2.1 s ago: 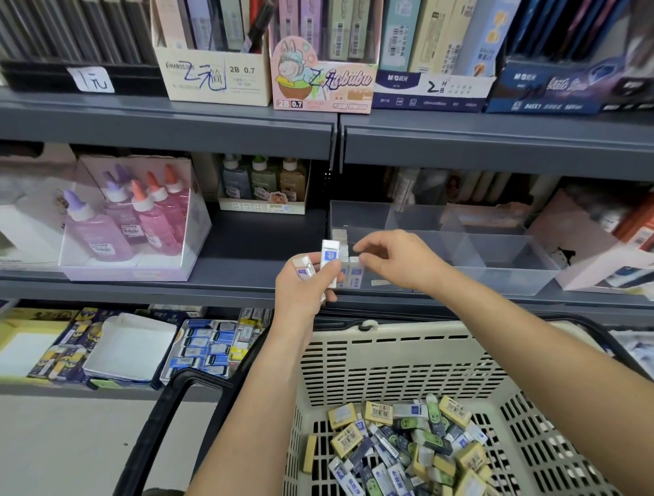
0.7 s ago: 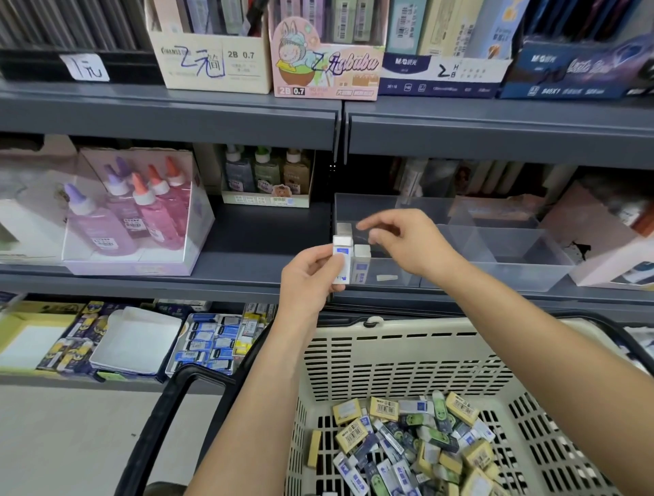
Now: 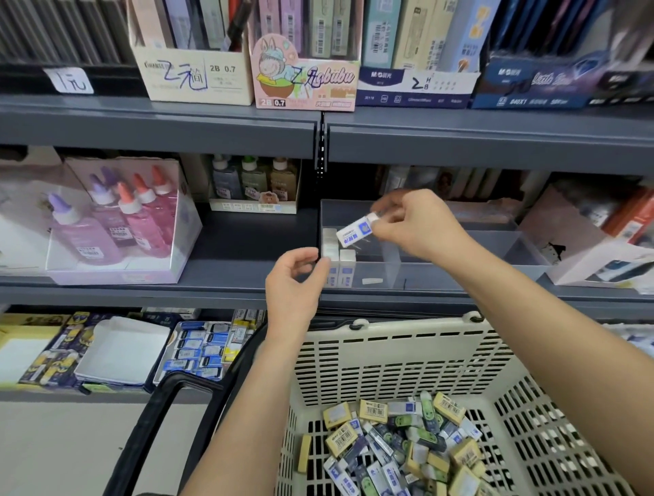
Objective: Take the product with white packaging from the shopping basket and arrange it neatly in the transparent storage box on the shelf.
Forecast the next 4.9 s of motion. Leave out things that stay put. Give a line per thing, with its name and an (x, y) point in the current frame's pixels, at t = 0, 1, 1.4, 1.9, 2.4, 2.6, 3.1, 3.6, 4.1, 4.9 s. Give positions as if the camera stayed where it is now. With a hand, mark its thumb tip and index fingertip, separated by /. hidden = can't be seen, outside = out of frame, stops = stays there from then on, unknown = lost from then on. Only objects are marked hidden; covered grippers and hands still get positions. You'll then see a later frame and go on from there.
white eraser with blue label: (357, 230) (349, 248) hidden hidden hidden hidden hidden hidden hidden hidden
white eraser with blue label: hidden hidden hidden hidden (381, 452) (381, 452) (381, 452) (384, 454) (378, 439) (364, 420)
white eraser with blue label: hidden hidden hidden hidden (356, 435) (356, 435) (357, 451) (356, 437) (363, 437) (353, 417)
left hand: (324, 258)/(319, 248) (313, 265)/(316, 254) (390, 395)/(387, 402) (339, 436)/(334, 421) (355, 461)/(353, 413) (353, 467)/(347, 408) (365, 467)/(353, 424) (370, 431)/(366, 427) (386, 410)/(390, 419) (381, 411)/(378, 408)
right hand: (375, 224)/(369, 214) (393, 241)/(366, 233) (421, 423)/(401, 417) (407, 449)/(398, 433) (387, 445)/(373, 415) (392, 448)/(379, 415) (415, 438)/(413, 436) (388, 454)/(374, 428) (383, 418)/(386, 416) (405, 411)/(406, 414)

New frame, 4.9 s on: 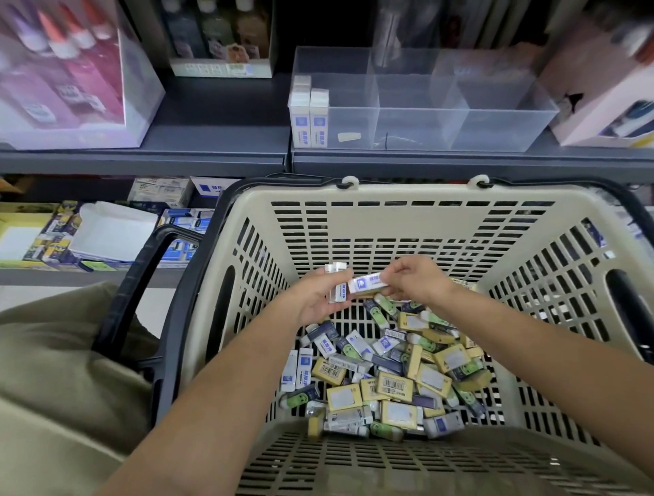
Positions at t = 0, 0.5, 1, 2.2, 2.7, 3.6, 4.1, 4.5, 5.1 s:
white eraser with blue label: hidden hidden (384, 293) (347, 53) (321, 95) hidden hidden hidden hidden
white eraser with blue label: (367, 283) (344, 282) (346, 277) (286, 103) (282, 93) (328, 51) (320, 91) hidden hidden
white eraser with blue label: (340, 283) (333, 280) (336, 275) (264, 96) (260, 87) (261, 84) (280, 84) (294, 69) (321, 61)
white eraser with blue label: (331, 281) (324, 279) (328, 274) (250, 97) (249, 92) (250, 86) (259, 88) stops
left hand: (357, 275)/(357, 276) (354, 283)/(343, 276) (362, 277)/(349, 269) (290, 96)/(280, 91) (281, 91)/(275, 82) (274, 98)/(267, 85) (274, 83)/(274, 83) (278, 76)/(284, 71) (271, 87)/(273, 75)
right hand: (381, 276)/(382, 277) (361, 324)/(350, 312) (379, 296)/(385, 290) (359, 39)/(357, 32) (324, 80)/(315, 87) (335, 38)/(329, 35) (329, 79)/(320, 85) (300, 49)/(294, 47) (327, 50)/(321, 44)

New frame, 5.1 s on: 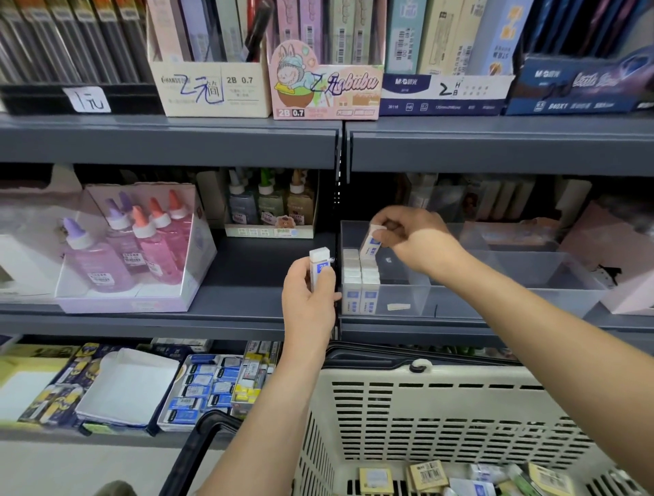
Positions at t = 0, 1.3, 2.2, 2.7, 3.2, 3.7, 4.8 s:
white eraser with blue label: (372, 242) (367, 255) stops
white eraser with blue label: (320, 268) (391, 279) (387, 297) stops
white eraser with blue label: hidden hidden outside outside outside (398, 471) outside
left hand: (328, 267)/(333, 261) (348, 285)/(340, 260) (403, 406)/(400, 377) (364, 482)/(369, 462) (370, 490)/(374, 480) (417, 475)/(417, 468) (404, 493)/(387, 478)
right hand: (376, 232)/(370, 227) (388, 264)/(386, 263) (459, 443)/(440, 433) outside outside outside/(404, 494) outside

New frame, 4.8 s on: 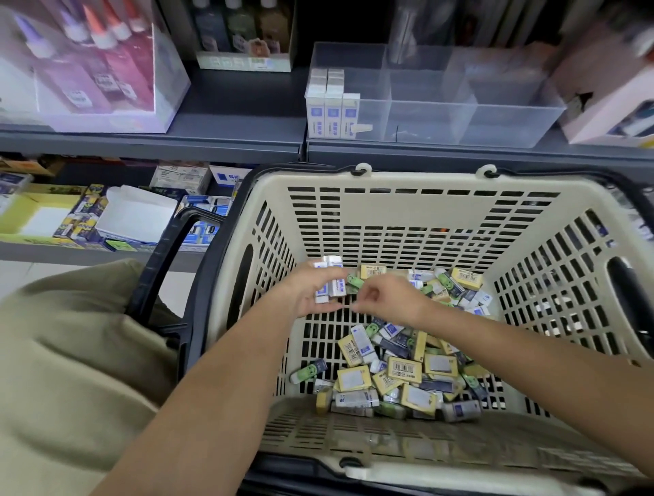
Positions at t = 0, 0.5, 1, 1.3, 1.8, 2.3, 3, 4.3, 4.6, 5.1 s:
white eraser with blue label: (363, 343) (372, 302) (391, 249) (392, 223) (379, 155) (364, 48) hidden hidden hidden hidden
white eraser with blue label: (336, 276) (332, 286) (355, 253) (355, 228) (348, 181) (310, 101) (336, 99) (352, 91) hidden hidden
white eraser with blue label: (322, 282) (320, 296) (338, 263) (337, 239) (335, 174) (292, 76) (316, 87) (307, 84) (315, 89) (339, 76)
white eraser with blue label: hidden hidden hidden hidden (331, 207) (292, 99) (311, 123) (296, 110) (302, 124) (301, 121)
left hand: (352, 275)/(342, 269) (351, 279)/(346, 275) (379, 247)/(373, 245) (382, 211)/(377, 212) (372, 174)/(369, 166) (319, 77)/(314, 77) (343, 98)/(342, 96) (318, 99)/(319, 79) (325, 94)/(332, 78) (324, 83)/(331, 89)
right hand: (345, 308)/(355, 302) (374, 298)/(381, 289) (379, 259)/(390, 248) (381, 228)/(377, 215) (384, 156)/(380, 149) (371, 54)/(369, 52) (346, 50)/(344, 73) (353, 80)/(348, 85) (347, 55)/(341, 67) (352, 56)/(345, 60)

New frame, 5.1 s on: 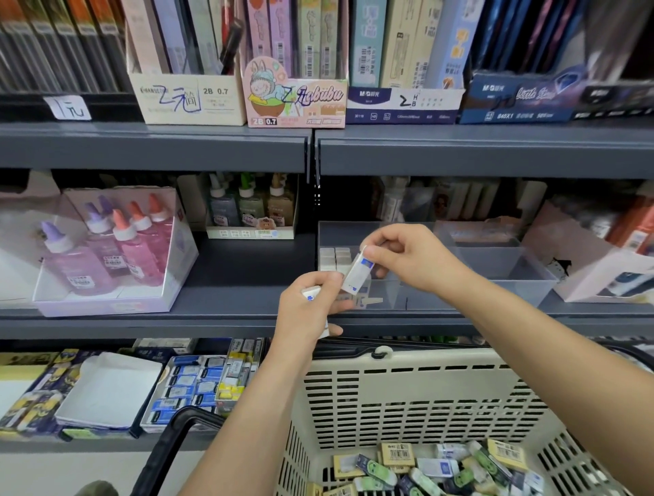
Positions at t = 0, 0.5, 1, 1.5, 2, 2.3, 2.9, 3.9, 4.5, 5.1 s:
white eraser with blue label: (358, 273) (359, 275) (368, 242) (359, 262) hidden hidden hidden hidden hidden hidden
white eraser with blue label: (316, 304) (325, 302) (323, 303) (323, 266) (347, 262) (351, 283) (373, 238) (360, 259) stops
left hand: (340, 273)/(345, 275) (362, 291)/(354, 274) (324, 279)/(322, 277) (325, 274)/(319, 253) (333, 273)/(320, 255) (338, 273)/(326, 254) (332, 278)/(322, 256) (338, 298)/(320, 271) (404, 454)/(405, 441) (415, 485)/outside
right hand: (363, 249)/(359, 254) (366, 255)/(361, 263) (373, 228)/(364, 228) (363, 252)/(352, 254) (358, 252)/(353, 254) (352, 287)/(351, 278) (378, 227)/(378, 225) (418, 269)/(406, 260) (452, 451)/(438, 450) (452, 451)/(450, 441)

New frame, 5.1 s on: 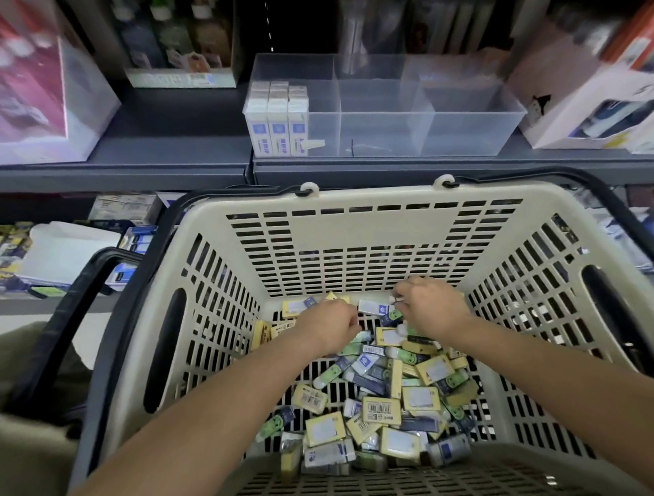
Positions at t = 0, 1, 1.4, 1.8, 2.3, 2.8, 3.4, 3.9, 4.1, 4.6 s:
white eraser with blue label: (366, 361) (347, 293) (350, 292) (347, 301) (342, 300) (322, 303) (319, 305) (324, 304) (312, 300) (317, 305)
white eraser with blue label: (374, 308) (375, 291) (366, 292) (363, 299) (358, 304) (337, 305) (334, 306) (334, 306) (324, 301) (328, 306)
white eraser with blue label: hidden hidden hidden hidden hidden (370, 358) (364, 346) (346, 301) (336, 295) (342, 303)
left hand: (356, 321)/(351, 329) (355, 300)/(365, 294) (365, 292)/(369, 289) (366, 299)/(368, 298) (366, 307)/(365, 298) (341, 307)/(342, 295) (338, 308)/(342, 298) (353, 305)/(348, 295) (344, 299)/(336, 288) (351, 309)/(343, 298)
right hand: (394, 295)/(395, 289) (376, 285)/(374, 283) (369, 285)/(363, 271) (365, 293)/(361, 278) (368, 295)/(366, 289) (381, 320)/(375, 316) (368, 350)/(371, 340) (349, 320)/(350, 314) (340, 374)/(339, 371) (353, 406)/(352, 398)

